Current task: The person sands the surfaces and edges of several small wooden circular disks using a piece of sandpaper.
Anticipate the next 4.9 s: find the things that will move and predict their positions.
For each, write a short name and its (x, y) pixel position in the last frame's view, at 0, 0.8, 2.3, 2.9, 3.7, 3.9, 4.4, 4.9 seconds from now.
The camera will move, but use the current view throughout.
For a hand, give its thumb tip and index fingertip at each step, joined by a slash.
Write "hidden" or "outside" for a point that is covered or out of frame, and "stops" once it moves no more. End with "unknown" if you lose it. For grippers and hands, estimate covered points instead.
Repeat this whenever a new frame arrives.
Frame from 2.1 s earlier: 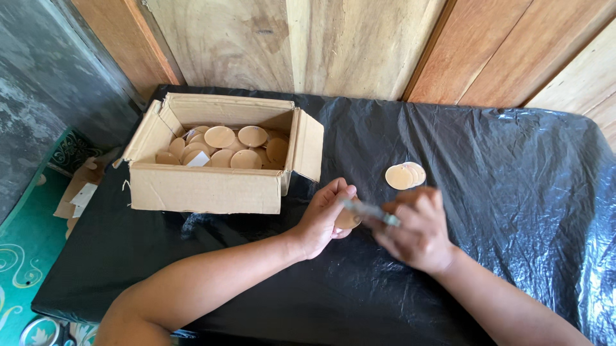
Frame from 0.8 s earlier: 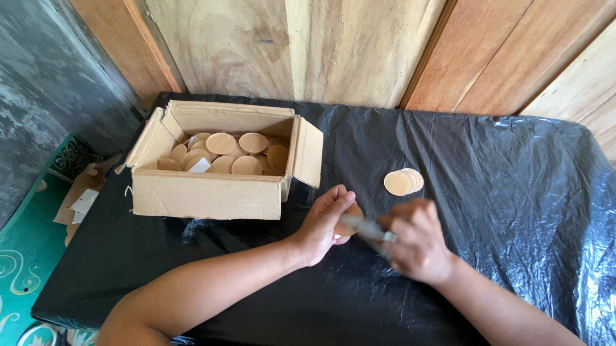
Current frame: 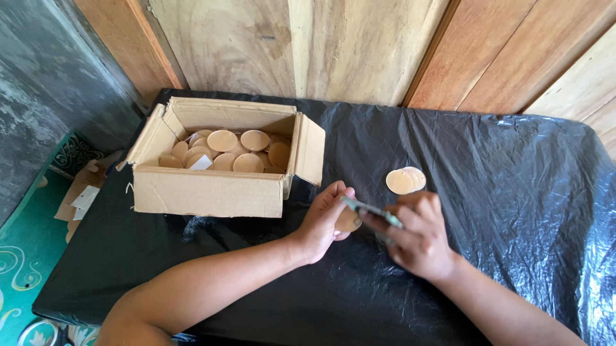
green-gray sandpaper: (372, 211) (371, 228) (378, 196) (375, 202) (377, 209) (375, 218) (368, 231) (372, 221)
small wooden disk: (347, 218) (350, 212) (355, 208) stops
left hand: (349, 192)/(343, 208) (349, 189)/(339, 206) (352, 193)/(354, 207) (349, 193)/(351, 206) (352, 196)/(351, 208) (351, 196)/(352, 208) (353, 197)/(347, 213) (353, 197)/(355, 214)
right hand: (382, 217)/(366, 212) (380, 240)/(363, 229) (386, 217)/(372, 208) (385, 218)/(372, 211) (389, 223)/(370, 213) (384, 241)/(370, 225) (366, 238)/(366, 233) (374, 231)/(364, 225)

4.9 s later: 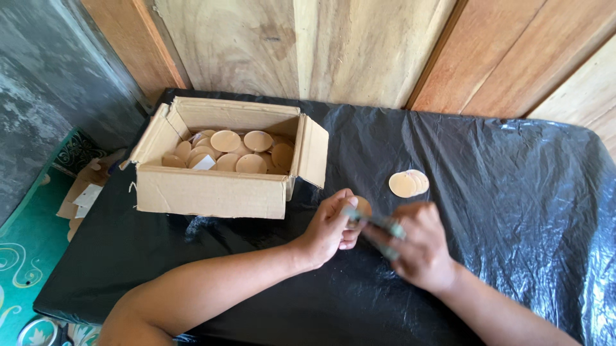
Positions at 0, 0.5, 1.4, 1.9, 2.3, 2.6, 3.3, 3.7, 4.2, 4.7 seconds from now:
green-gray sandpaper: (375, 224) (383, 204) (379, 214) (381, 211) (374, 234) (375, 231) (382, 220) (360, 238) (367, 223) (372, 211)
right hand: (377, 234)/(367, 228) (399, 218)/(373, 210) (388, 235)/(366, 225) (394, 226)/(372, 217) (380, 248)/(365, 234) (374, 241)/(375, 234) (387, 232)/(375, 228) (381, 250)/(362, 244) (383, 232)/(361, 225) (385, 227)/(362, 224)

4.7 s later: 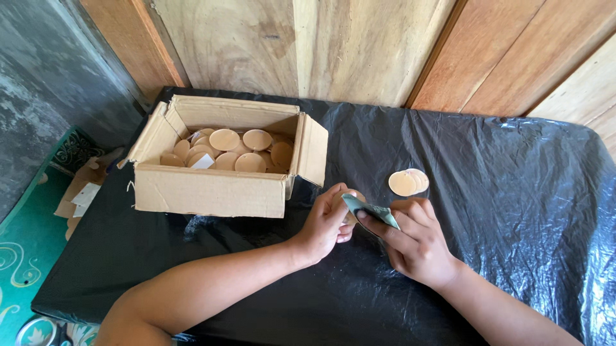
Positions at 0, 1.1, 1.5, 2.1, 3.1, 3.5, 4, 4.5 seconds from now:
green-gray sandpaper: (372, 210) (375, 203) (373, 204) (373, 204) (371, 204) (377, 195) (380, 195) (374, 206)
small wooden disk: (350, 209) (351, 210) (350, 205) (348, 210) (355, 192) (352, 200) (352, 202) (355, 196)
left hand: (354, 195)/(351, 207) (354, 194)/(351, 206) (350, 186)/(353, 202) (358, 198)/(341, 212) (350, 193)/(357, 204) (351, 194)/(361, 196) (354, 196)/(362, 201) (354, 199)/(361, 203)
right hand: (385, 226)/(361, 224) (393, 218)/(369, 213) (391, 218)/(366, 214) (392, 223)/(368, 211) (390, 219)/(367, 216) (397, 215)/(370, 207) (398, 213)/(371, 206) (389, 223)/(367, 217)

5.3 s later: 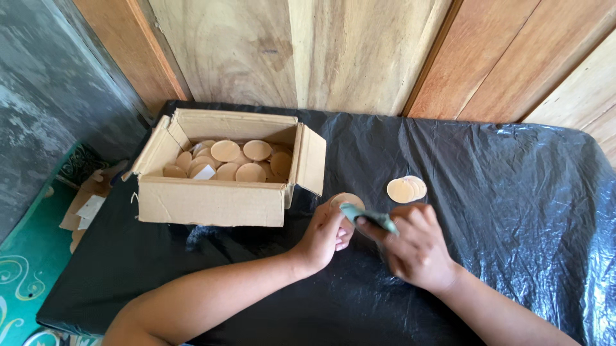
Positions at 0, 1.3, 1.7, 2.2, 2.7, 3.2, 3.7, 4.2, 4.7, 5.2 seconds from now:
green-gray sandpaper: (369, 217) (370, 209) (365, 218) (370, 208) (379, 198) (372, 209) (369, 217) (366, 225) (374, 207) (373, 207)
small wooden disk: (346, 207) (347, 214) (346, 208) (344, 211) (349, 212) (348, 212) (349, 211) (348, 216) (348, 221) (348, 222)
left hand: (347, 202)/(360, 219) (344, 202)/(350, 221) (346, 206)/(343, 225) (347, 201)/(353, 220) (348, 204)/(349, 222) (348, 201)/(353, 220) (348, 199)/(357, 224) (347, 202)/(346, 229) (349, 205)/(353, 228) (348, 206)/(347, 230)
right hand: (384, 235)/(363, 221) (386, 227)/(364, 212) (377, 237)/(358, 220) (381, 232)/(361, 222) (388, 216)/(369, 210) (382, 225)/(365, 221) (378, 230)/(359, 226) (375, 239)/(358, 226) (382, 226)/(362, 219) (385, 225)/(364, 218)

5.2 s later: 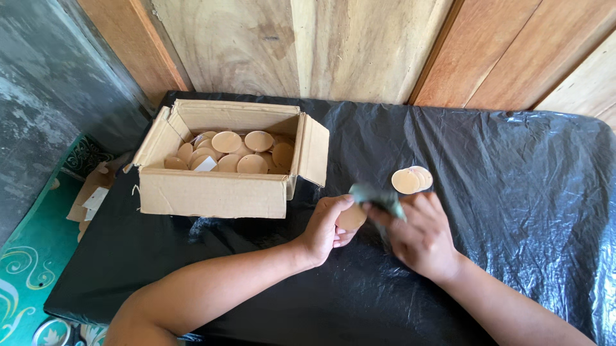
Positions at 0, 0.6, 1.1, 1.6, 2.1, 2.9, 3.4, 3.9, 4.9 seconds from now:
green-gray sandpaper: (377, 199) (374, 194) (381, 197) (382, 202) (393, 189) (428, 157) (416, 155) (417, 152) (410, 160)
small wooden disk: (351, 215) (346, 191) (354, 203) (356, 208) (360, 210) (406, 180) (398, 167) stops
small wooden disk: (283, 155) (283, 155) (283, 155) (283, 155) (283, 155) (283, 155) (283, 155) (282, 146) (279, 128)
left hand: (352, 199)/(351, 222) (356, 204)/(358, 196) (353, 201)/(363, 211) (357, 200)/(364, 220) (360, 203)/(362, 225) (377, 227)/(375, 224) (380, 238)/(380, 234) (307, 136)/(317, 128) (278, 126)/(275, 123)
right hand: (390, 218)/(368, 211) (374, 217)/(361, 211) (394, 216)/(375, 211) (392, 216)/(370, 212) (392, 213)/(376, 202) (412, 173)/(415, 166) (399, 184)/(400, 158) (400, 184)/(401, 156) (399, 188)/(395, 166)

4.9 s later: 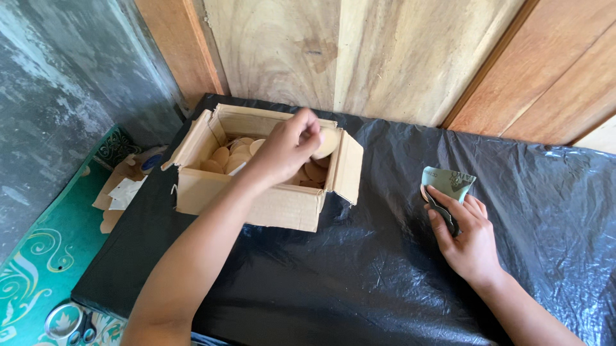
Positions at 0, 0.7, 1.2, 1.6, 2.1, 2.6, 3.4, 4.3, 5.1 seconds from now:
green-gray sandpaper: (447, 186) (433, 207) (405, 215) (413, 220) (417, 225) (416, 226) (403, 222) (406, 227) (409, 229)
small wooden disk: (322, 142) (393, 220) (385, 225) (384, 224) (384, 220) (389, 225) (376, 221) stops
left hand: (318, 139)/(315, 136) (396, 225)/(393, 222) (388, 216)/(391, 232) (384, 212)/(387, 231) (384, 211)/(388, 227) (392, 218)/(393, 233) (376, 209)/(387, 229) (379, 214)/(383, 234) (381, 216)/(383, 235)
right hand: (433, 213)/(431, 190) (425, 238)/(434, 213) (406, 241)/(401, 227) (409, 235)/(402, 231) (415, 229)/(402, 224) (406, 235)/(405, 222) (408, 244)/(393, 220) (402, 249)/(394, 224) (405, 250)/(398, 238)

